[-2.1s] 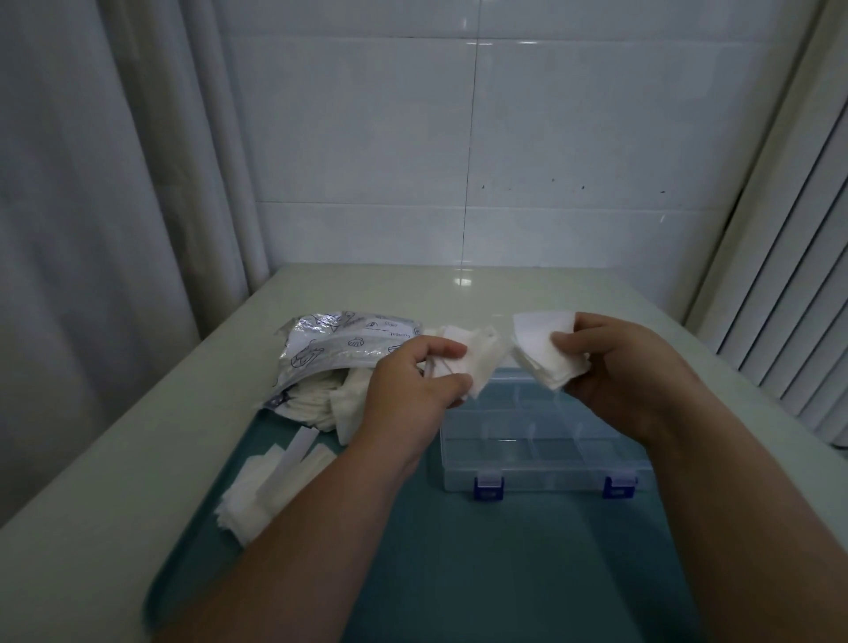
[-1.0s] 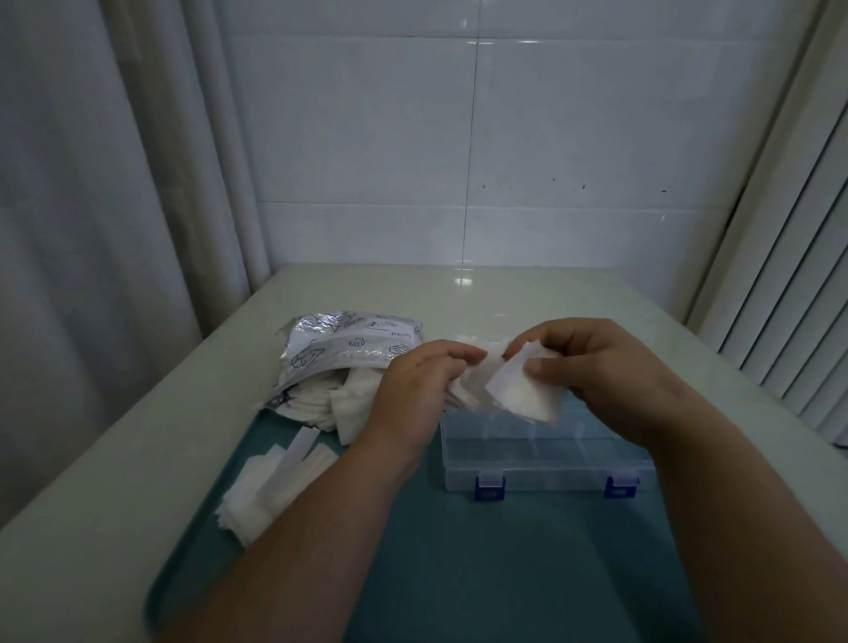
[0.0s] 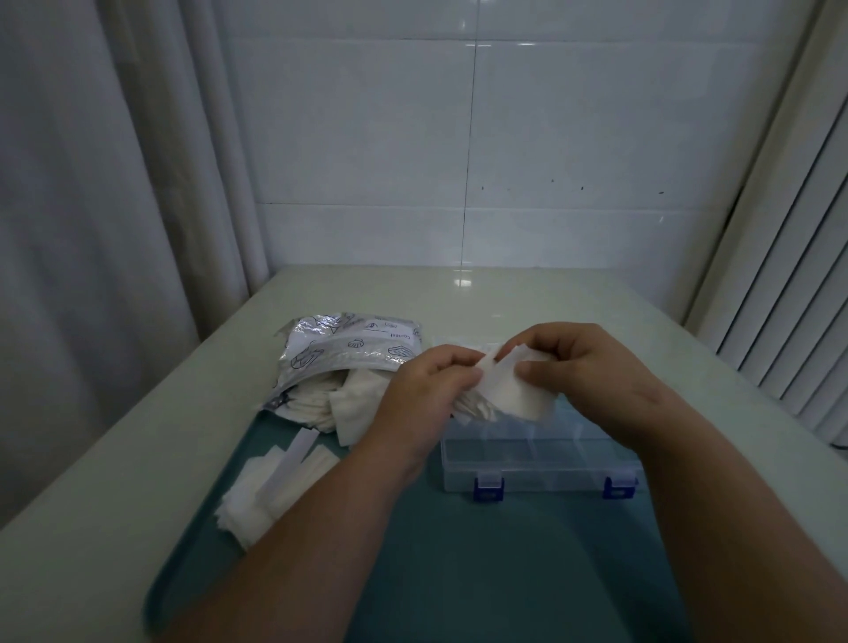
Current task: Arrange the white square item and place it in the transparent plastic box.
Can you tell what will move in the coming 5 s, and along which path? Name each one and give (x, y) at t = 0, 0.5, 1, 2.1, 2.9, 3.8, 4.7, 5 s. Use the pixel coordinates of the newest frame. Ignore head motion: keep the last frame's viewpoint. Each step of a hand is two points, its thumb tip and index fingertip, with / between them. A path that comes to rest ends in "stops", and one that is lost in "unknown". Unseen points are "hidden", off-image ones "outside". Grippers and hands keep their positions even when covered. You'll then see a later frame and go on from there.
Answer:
stack of white square cotton pads: (504, 386) (507, 378) (512, 387) (509, 391) (506, 364) (488, 367) (473, 365) (478, 364)
left hand: (473, 373)/(494, 367) (482, 385)/(484, 373) (464, 362)/(465, 353) (475, 364)/(477, 364) (453, 374)/(481, 350) (472, 351)/(482, 369) (466, 351)/(480, 358) (479, 360)/(482, 370)
right hand: (516, 360)/(496, 356) (524, 355)/(504, 347) (531, 384)/(500, 376) (523, 385)/(488, 368) (524, 343)/(520, 329) (491, 363)/(504, 332) (484, 344)/(494, 345) (481, 346)/(493, 352)

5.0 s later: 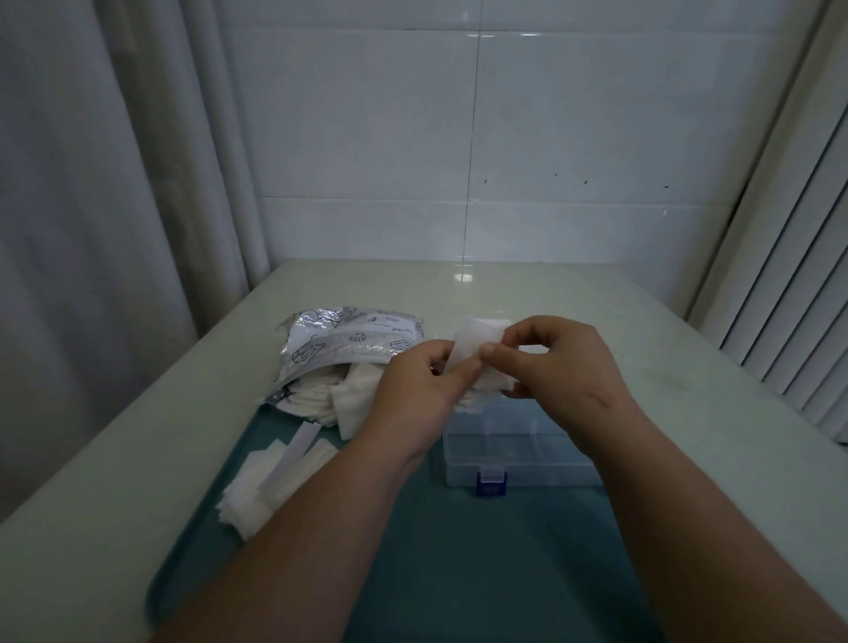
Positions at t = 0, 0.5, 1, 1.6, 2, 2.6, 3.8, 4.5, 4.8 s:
stack of white square cotton pads: (481, 358) (486, 364) (487, 366) (497, 361) (483, 362) (479, 351) (473, 406) (478, 411) (478, 411)
left hand: (483, 355)/(485, 364) (470, 348)/(487, 360) (474, 358)/(468, 380) (466, 372)/(487, 355) (470, 375)/(454, 338) (456, 344)/(453, 345) (453, 384)/(456, 365) (456, 388)/(458, 381) (454, 395)/(461, 382)
right hand: (485, 340)/(496, 346) (503, 343)/(508, 349) (506, 352)/(510, 356) (510, 347)/(530, 331) (492, 347)/(519, 341) (487, 356)/(506, 357) (472, 392)/(470, 377) (478, 396)/(471, 389) (471, 408)/(469, 389)

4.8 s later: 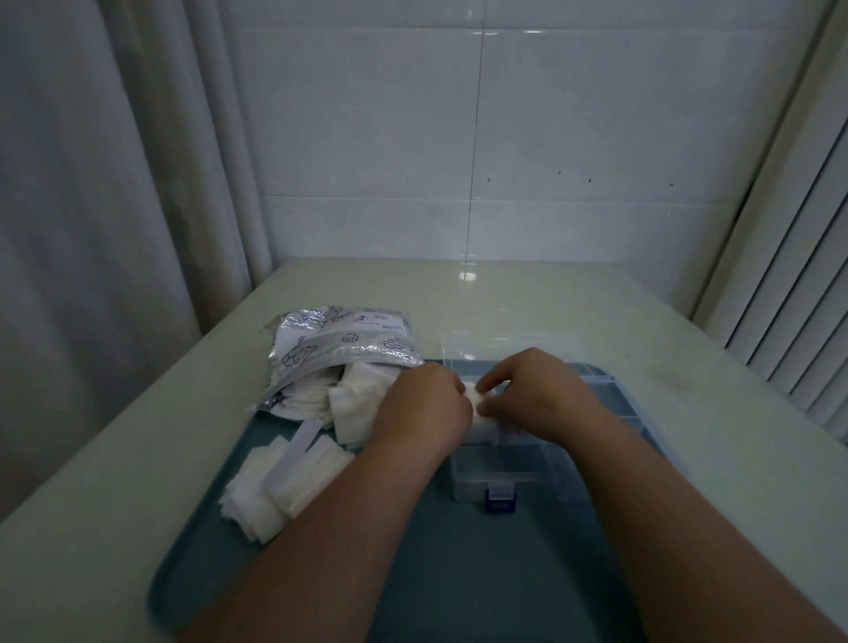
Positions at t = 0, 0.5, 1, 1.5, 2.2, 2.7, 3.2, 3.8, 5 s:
stack of white square cotton pads: (306, 472) (306, 472) (306, 472) (306, 472) (306, 472) (324, 521) (362, 420) (475, 346) (476, 337)
left hand: (456, 393)/(463, 380) (453, 395)/(469, 380) (455, 391)/(467, 378) (446, 363)/(458, 350) (348, 353)/(348, 366) (370, 500)/(355, 413) (388, 396)/(387, 344) (456, 327)/(466, 299) (434, 327)/(433, 327)
right hand: (473, 406)/(471, 387) (480, 400)/(475, 393) (483, 399)/(486, 397) (486, 372)/(483, 365) (458, 383)/(449, 380) (451, 390)/(441, 382) (456, 382)/(448, 378) (476, 343)/(496, 324) (491, 345)/(507, 319)

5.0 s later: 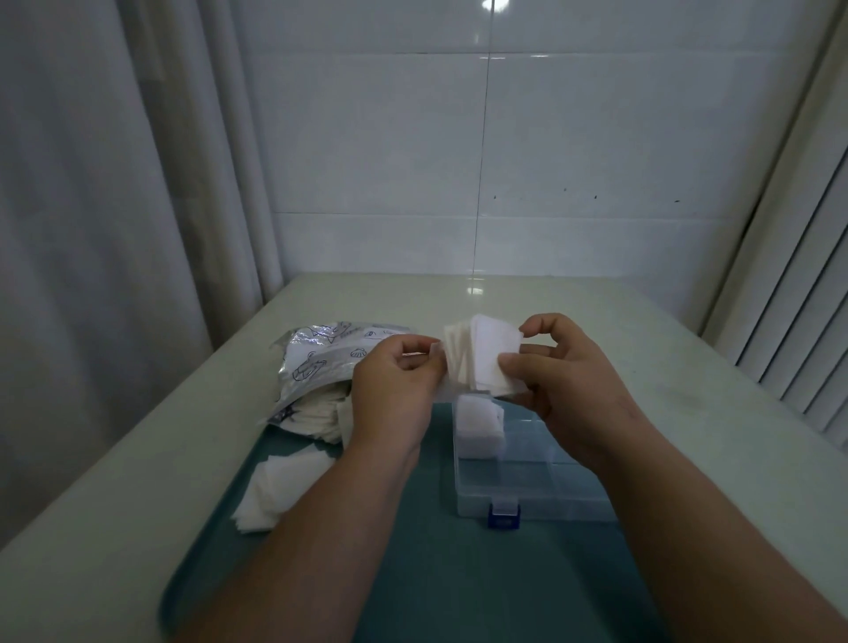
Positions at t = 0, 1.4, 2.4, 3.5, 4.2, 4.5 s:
stack of white square cotton pads: (482, 355) (486, 364) (504, 365) (487, 366) (475, 369) (470, 379)
left hand: (442, 344)/(440, 343) (442, 353)/(443, 347) (466, 368)/(475, 351) (455, 370)/(438, 365) (455, 383)/(447, 349) (440, 339)/(451, 347)
right hand: (498, 362)/(514, 336) (497, 359)/(495, 352) (515, 364)/(505, 345) (493, 360)/(500, 340) (481, 374)/(487, 341) (477, 377)/(489, 360)

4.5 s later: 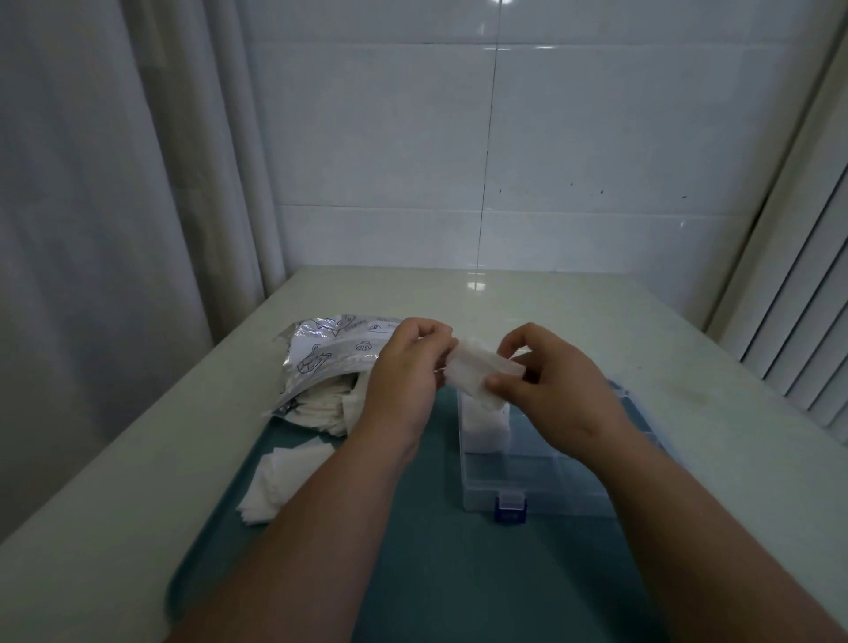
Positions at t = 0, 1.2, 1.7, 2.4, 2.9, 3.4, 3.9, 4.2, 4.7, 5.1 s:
stack of white square cotton pads: (480, 371) (482, 392) (511, 358) (537, 400) (517, 415) (521, 427) (519, 424) (521, 422) (521, 423) (522, 432)
left hand: (447, 332)/(458, 340) (462, 346)/(473, 364) (497, 355)/(468, 330) (514, 376)/(517, 376) (489, 389)/(504, 391) (510, 412)/(507, 397) (512, 417)/(496, 400) (512, 415)/(493, 398) (504, 408)/(495, 396) (489, 384)/(506, 376)
right hand: (484, 371)/(496, 354) (474, 394)/(488, 382) (522, 342)/(535, 344) (532, 386)/(538, 379) (509, 402)/(514, 400) (518, 409)/(517, 405) (523, 420)/(515, 405) (525, 418)/(515, 404) (523, 415)/(520, 405) (525, 395)/(520, 389)

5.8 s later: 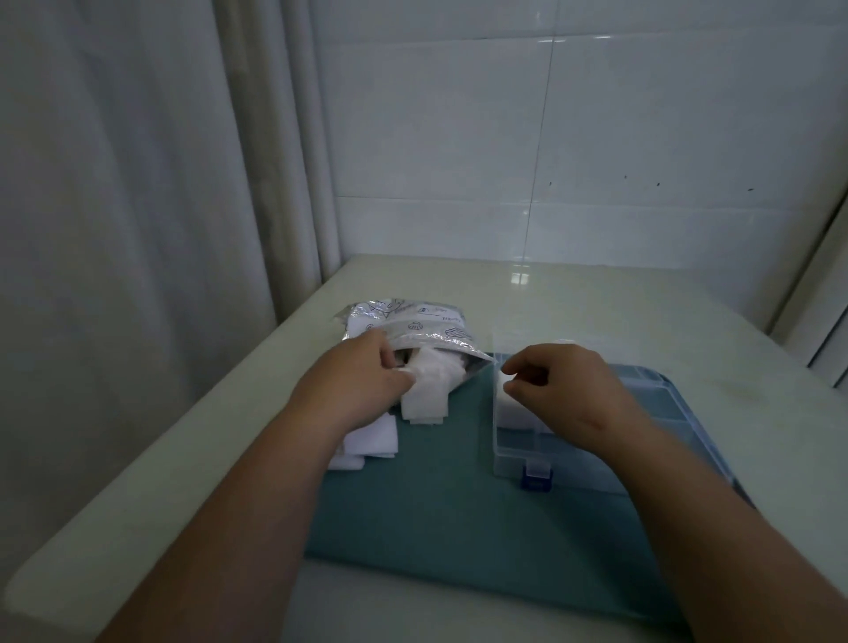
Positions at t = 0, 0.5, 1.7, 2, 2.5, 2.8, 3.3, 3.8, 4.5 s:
stack of white square cotton pads: (367, 440) (363, 441) (397, 414) (465, 375) (523, 355) (540, 339) (541, 345) (540, 352) (518, 349)
left hand: (410, 371)/(391, 368) (372, 436)/(357, 393) (417, 417)/(406, 378) (478, 357)/(470, 346) (535, 354)/(520, 325) (509, 360)/(515, 311) (499, 364)/(509, 318) (507, 372)/(511, 323) (513, 367)/(505, 310)
right hand: (509, 378)/(500, 364) (504, 381)/(495, 369) (503, 369)/(500, 367) (523, 342)/(511, 344) (535, 355)/(537, 347) (558, 344)/(553, 339) (565, 346)/(561, 335) (549, 341)/(552, 324) (548, 332)/(547, 322)

